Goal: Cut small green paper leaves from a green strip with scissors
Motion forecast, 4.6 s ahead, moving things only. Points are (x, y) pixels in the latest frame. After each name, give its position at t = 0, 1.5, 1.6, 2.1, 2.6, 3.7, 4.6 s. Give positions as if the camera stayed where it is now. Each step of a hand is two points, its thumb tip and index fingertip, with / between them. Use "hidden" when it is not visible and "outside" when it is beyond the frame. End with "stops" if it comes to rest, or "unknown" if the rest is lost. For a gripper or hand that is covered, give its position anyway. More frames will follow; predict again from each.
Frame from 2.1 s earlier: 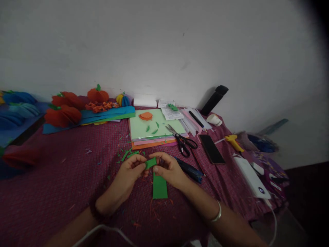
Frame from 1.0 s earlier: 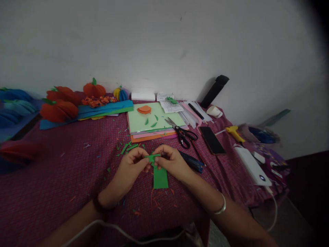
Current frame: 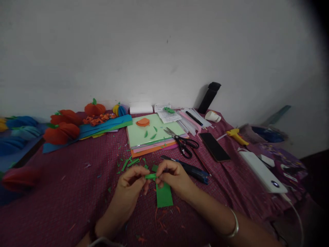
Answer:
black-handled scissors: (181, 141) (181, 141) (181, 141) (181, 141) (181, 141) (185, 137) (148, 176)
small green paper piece: (151, 177) (152, 181) (153, 182) (154, 177) hidden (133, 162) (121, 157)
left hand: (148, 179)/(148, 175) (150, 179)/(148, 179) (153, 180)/(151, 182) (139, 170)/(141, 169) (154, 194)/(152, 198) (135, 162)/(134, 169) (124, 158)/(122, 161)
right hand: (158, 177)/(158, 176) (153, 178)/(155, 180) (151, 180)/(154, 184) (159, 174)/(163, 177) (154, 195)/(156, 196) (181, 146)/(181, 140) (144, 191)/(140, 177)

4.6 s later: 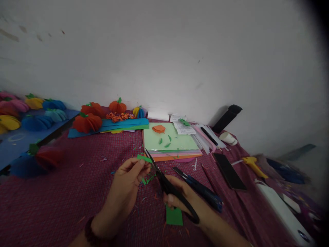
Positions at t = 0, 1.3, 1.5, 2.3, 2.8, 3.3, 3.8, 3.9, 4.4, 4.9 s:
black-handled scissors: (167, 185) (165, 187) (165, 187) (167, 189) (170, 190) (176, 193) (179, 195) (179, 196) (184, 199) (182, 201)
small green paper piece: (144, 159) (144, 162) (144, 162) (146, 164) (148, 165) (151, 167) (153, 171) (153, 172) (156, 175) (157, 176)
left hand: (147, 161)/(144, 163) (152, 164)/(149, 166) (150, 163)/(148, 166) (152, 164)/(150, 168) (154, 166)/(152, 169) (157, 171)/(154, 176) (160, 176)/(157, 181) (159, 179)/(156, 183) (160, 177)/(157, 185) (160, 176)/(156, 185)
right hand: (163, 200)/(157, 184) (165, 199)/(157, 182) (164, 200)/(157, 184) (166, 204)/(157, 187) (170, 206)/(160, 187) (176, 211)/(167, 193) (179, 215)/(168, 192) (181, 216)/(169, 191) (184, 218)/(172, 194) (183, 219)/(171, 196)

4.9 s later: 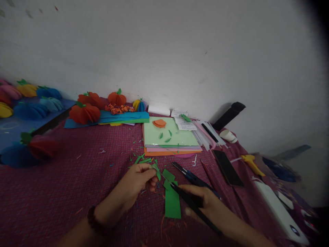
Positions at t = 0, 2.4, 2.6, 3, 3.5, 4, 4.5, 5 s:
black-handled scissors: (184, 196) (202, 157) (205, 158) stops
small green paper piece: (156, 170) (166, 134) stops
small green paper piece: (169, 175) (169, 175) (169, 175) (166, 173) (174, 163) (164, 178) (166, 178) (166, 182)
right hand: (183, 214)/(171, 191) (200, 167)/(201, 158) (196, 169)/(192, 162) (169, 173)/(170, 170) (174, 161)/(175, 164) (167, 181)/(168, 177) (171, 180)/(172, 178) (171, 186)/(173, 183)

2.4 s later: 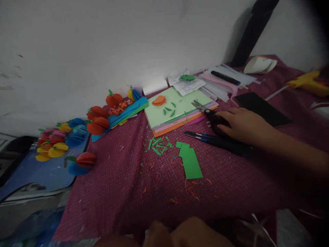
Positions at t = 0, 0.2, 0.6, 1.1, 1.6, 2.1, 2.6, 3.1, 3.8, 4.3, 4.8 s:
small green paper piece: (181, 145) (181, 145) (178, 145) (179, 135) (172, 152) (172, 151) (171, 155) (175, 157) (176, 156) (176, 153) (172, 157)
right hand: (217, 125)/(216, 116) (208, 130)/(202, 126) (181, 145)/(181, 141) (177, 133)/(179, 135) (172, 154)/(174, 150) (177, 152)/(176, 150) (177, 157)/(177, 155) (173, 152)/(174, 151) (175, 153)/(180, 155) (175, 154)/(182, 156) (190, 143)/(186, 143)

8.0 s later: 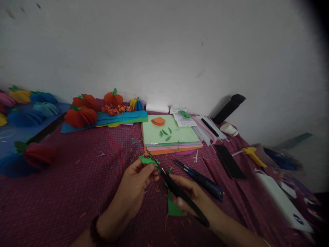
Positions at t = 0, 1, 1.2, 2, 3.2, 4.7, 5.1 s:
black-handled scissors: (173, 186) (175, 188) (175, 188) (179, 192) (183, 196) (186, 195) (196, 149)
small green paper piece: (148, 161) (150, 162) (150, 162) (153, 165) (157, 171) (157, 171) (155, 157)
left hand: (158, 164)/(155, 166) (159, 164)/(156, 167) (159, 165)/(156, 168) (160, 171)/(156, 173) (162, 177)/(157, 178) (165, 175)/(159, 178) (165, 159)/(160, 162)
right hand: (175, 204)/(164, 179) (177, 205)/(166, 182) (178, 206)/(167, 182) (181, 210)/(169, 187) (184, 215)/(173, 192) (185, 208)/(176, 187) (201, 158)/(195, 145)

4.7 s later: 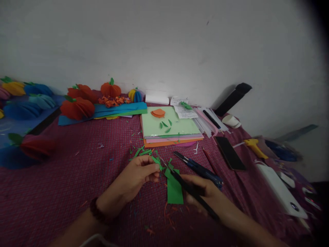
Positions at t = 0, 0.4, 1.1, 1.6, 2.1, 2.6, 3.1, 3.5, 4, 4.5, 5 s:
black-handled scissors: (185, 185) (196, 141) (195, 140) (197, 144) stops
small green paper piece: (157, 163) (154, 148) (165, 127) stops
small green paper piece: (169, 172) (169, 172) (170, 170) (175, 163) (167, 167) (169, 171) (169, 176) (171, 176) (167, 175) (170, 170) (172, 171)
left hand: (163, 166)/(158, 169) (164, 150)/(159, 154) (169, 174)/(176, 175) (174, 164)/(174, 165) (166, 168)/(164, 166) (164, 175)/(165, 179) (175, 168)/(168, 173) (173, 168)/(168, 170) (170, 166)/(170, 172) (169, 175)/(167, 185) (171, 175)/(166, 187)
right hand: (183, 198)/(175, 177) (201, 149)/(196, 137) (199, 149)/(196, 140) (195, 161)/(189, 155) (173, 167)/(173, 165) (177, 171)/(177, 171) (178, 177)/(173, 180) (177, 176)/(175, 174) (173, 174)/(174, 174) (176, 168)/(176, 168) (174, 174)/(174, 173)

